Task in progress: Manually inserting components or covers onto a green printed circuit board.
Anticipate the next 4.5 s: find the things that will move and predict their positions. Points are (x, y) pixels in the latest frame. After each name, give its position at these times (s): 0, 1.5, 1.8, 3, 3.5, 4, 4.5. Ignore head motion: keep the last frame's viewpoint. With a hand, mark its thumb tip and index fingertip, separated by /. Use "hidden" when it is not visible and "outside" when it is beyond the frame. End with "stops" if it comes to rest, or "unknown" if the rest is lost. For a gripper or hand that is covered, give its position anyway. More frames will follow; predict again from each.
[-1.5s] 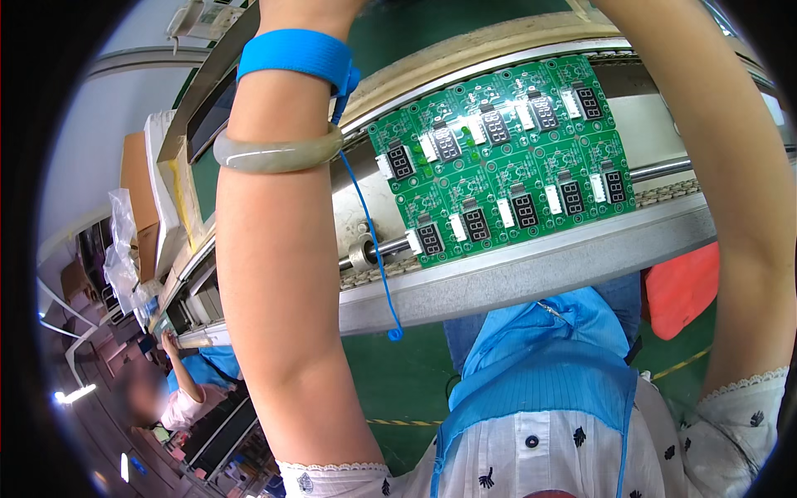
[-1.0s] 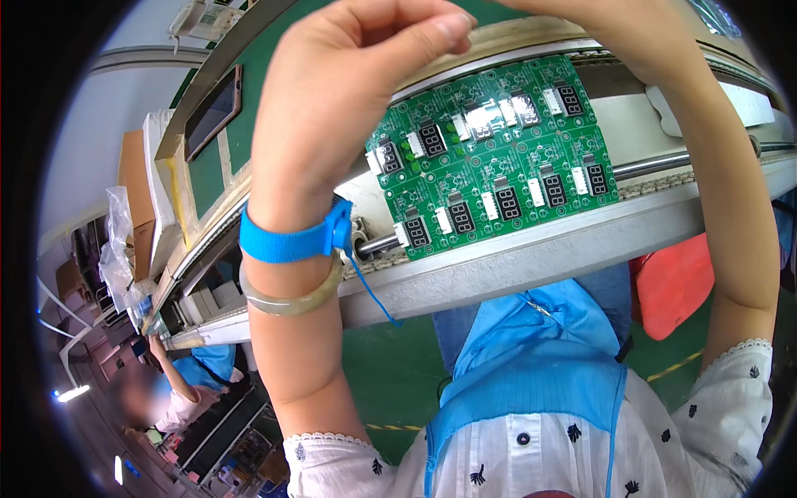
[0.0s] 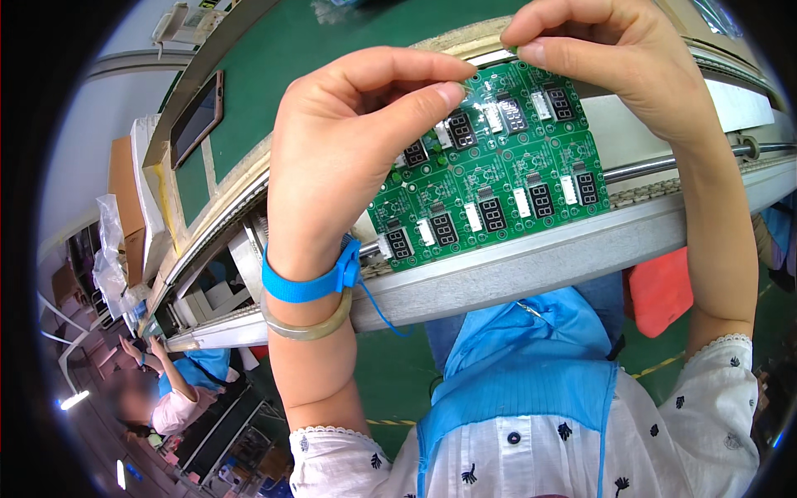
small green LED: (514, 50) (520, 99) (517, 103) (523, 107) stops
small green LED: (468, 85) (470, 97) (469, 97) (468, 105) (471, 118) stops
left hand: (455, 99)/(456, 71) (452, 102)/(454, 100) (454, 104)/(454, 99) (449, 110)/(455, 97) (445, 122)/(449, 111) (454, 123)/(452, 114) (373, 31)/(365, 20)
right hand: (502, 43)/(477, 27) (552, 101)/(525, 89) (549, 103)/(525, 92) (578, 56)/(574, 43) (591, 58)/(584, 51) (567, 46)/(558, 40) outside

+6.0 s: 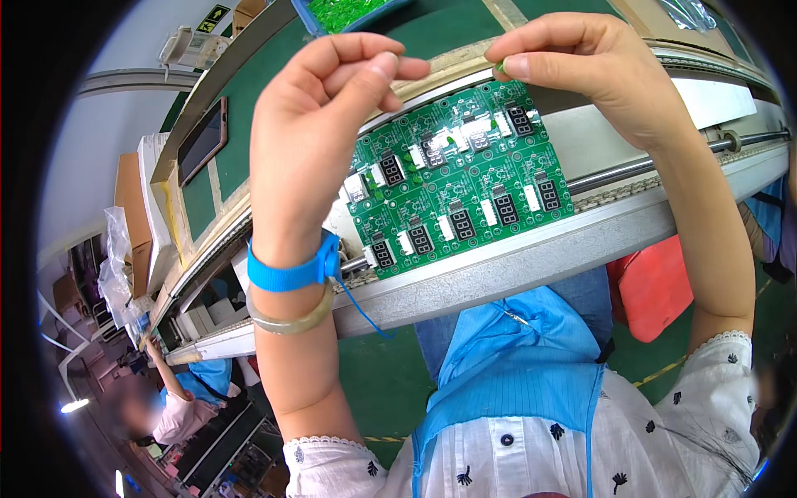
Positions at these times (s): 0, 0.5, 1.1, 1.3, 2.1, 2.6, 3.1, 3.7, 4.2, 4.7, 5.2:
small green LED: (501, 66) (497, 84) (498, 99) (504, 114) (498, 132) stops
small green LED: hidden (427, 101) (436, 112) (434, 112) (442, 108) (431, 112) (450, 105) (456, 139) (455, 146) (458, 153) (451, 150)
left hand: (386, 56)/(398, 50) (414, 104)/(421, 85) (427, 114)/(433, 100) (424, 120)/(426, 105) (429, 105)/(432, 104) (413, 119)/(423, 112) (433, 109)/(427, 110) (435, 142)/(433, 128) (440, 151)/(438, 143) (434, 156)/(432, 143) outside
right hand: (508, 67)/(493, 58) (511, 82)/(498, 74) (513, 101)/(509, 92) (517, 116)/(515, 106) (518, 126)/(515, 118) (517, 128)/(512, 120) (526, 124)/(518, 115) (526, 95)/(529, 86) (528, 99)/(541, 94) (532, 101)/(544, 98) outside

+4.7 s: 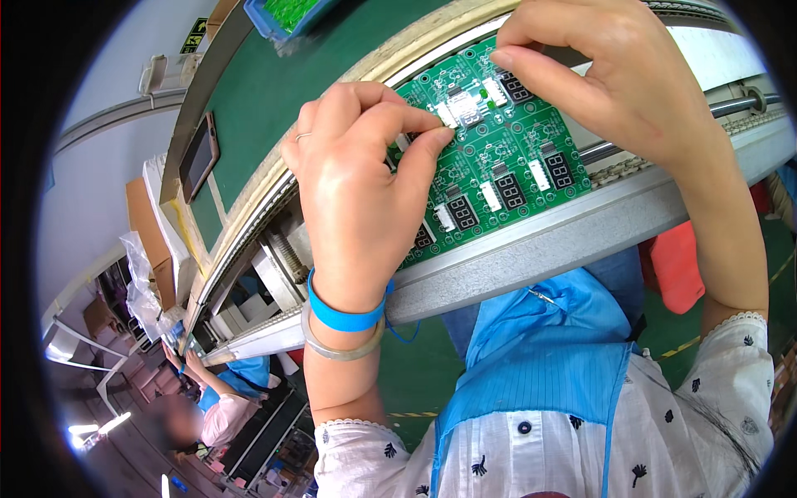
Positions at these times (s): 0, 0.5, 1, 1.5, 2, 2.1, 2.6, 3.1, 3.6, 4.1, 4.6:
small green LED: hidden hidden hidden hidden hidden outside (487, 42) (509, 69) (510, 115) stops
small green LED: hidden hidden hidden hidden hidden hidden (407, 78) (418, 97) (416, 100) (419, 92) (422, 92)
left hand: (427, 137)/(421, 124) outside outside outside outside outside (388, 88)/(397, 55) (402, 104)/(410, 74) (400, 113)/(408, 87) (405, 97)/(414, 79) (408, 99)/(413, 78)
right hand: (524, 61)/(539, 55) outside outside outside outside outside (508, 35)/(488, 20) (524, 72)/(507, 56) (538, 109)/(520, 99) (530, 107)/(519, 97) (528, 107)/(521, 98)

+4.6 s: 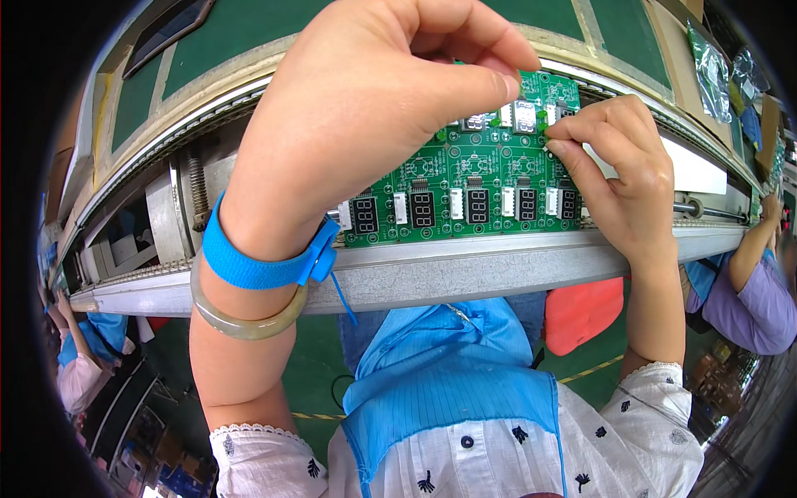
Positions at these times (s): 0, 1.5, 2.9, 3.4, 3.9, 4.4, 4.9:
small green LED: (522, 82) (487, 132) hidden hidden hidden hidden hidden
small green LED: hidden hidden hidden hidden hidden (642, 74) (596, 112)
left hand: (514, 79)/(515, 65) (468, 137)/(484, 117) outside outside outside outside (529, 47)/(523, 38)
right hand: (557, 143)/(562, 134) (578, 127)/(592, 122) outside outside outside (645, 77)/(625, 56) (602, 117)/(589, 98)

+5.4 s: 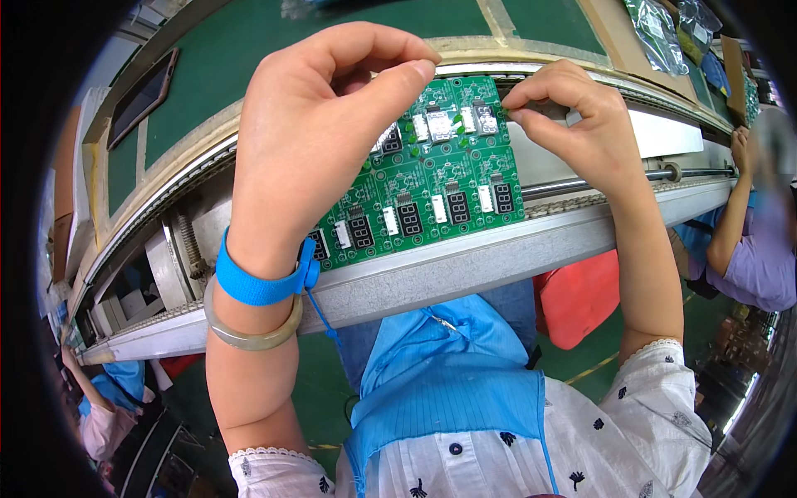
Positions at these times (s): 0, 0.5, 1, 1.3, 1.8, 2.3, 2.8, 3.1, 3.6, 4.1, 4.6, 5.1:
small green LED: (435, 67) (454, 84) (490, 105) (502, 110) (525, 113) (507, 124) stops
left hand: (421, 79)/(420, 62) (438, 86)/(449, 74) (479, 107)/(475, 73) (479, 97)/(485, 92) (462, 72)/(479, 88) (454, 60)/(472, 73) (455, 59)/(471, 73) (467, 63)/(471, 78) (462, 54)/(479, 75) (460, 43)/(483, 66) outside outside
right hand: (519, 115)/(510, 102) (519, 114)/(502, 89) (503, 116)/(486, 89) (511, 120)/(493, 100) (534, 119)/(530, 108) (517, 124)/(525, 121) (516, 121)/(529, 118) (516, 119)/(523, 116) (516, 123)/(526, 122) (527, 92)/(541, 99) outside outside

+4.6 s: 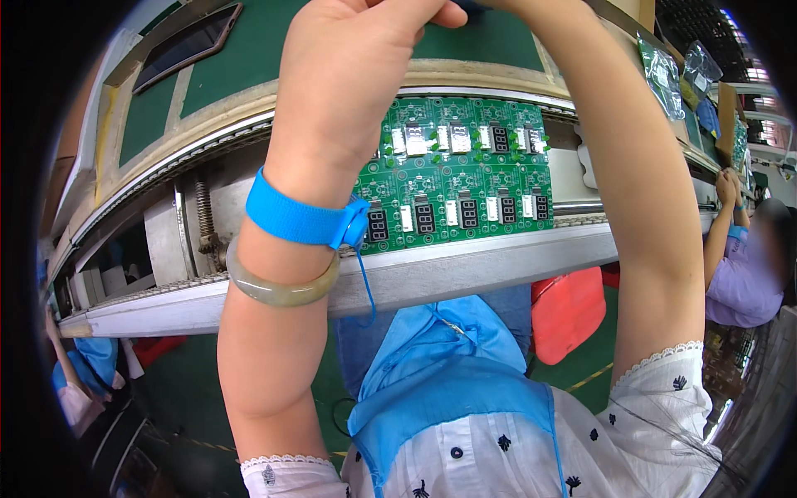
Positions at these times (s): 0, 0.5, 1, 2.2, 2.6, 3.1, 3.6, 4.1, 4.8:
small green LED: hidden hidden (568, 136) (544, 157) (541, 158) (541, 158) (541, 158) (541, 158) hidden
left hand: outside outside outside/(467, 4) outside/(466, 11) (453, 1)/(465, 11) outside outside outside (414, 38)/(415, 34)
right hand: outside outside (574, 139)/(566, 121) (552, 158)/(553, 148) (546, 161)/(551, 152) outside outside outside (502, 61)/(485, 42)

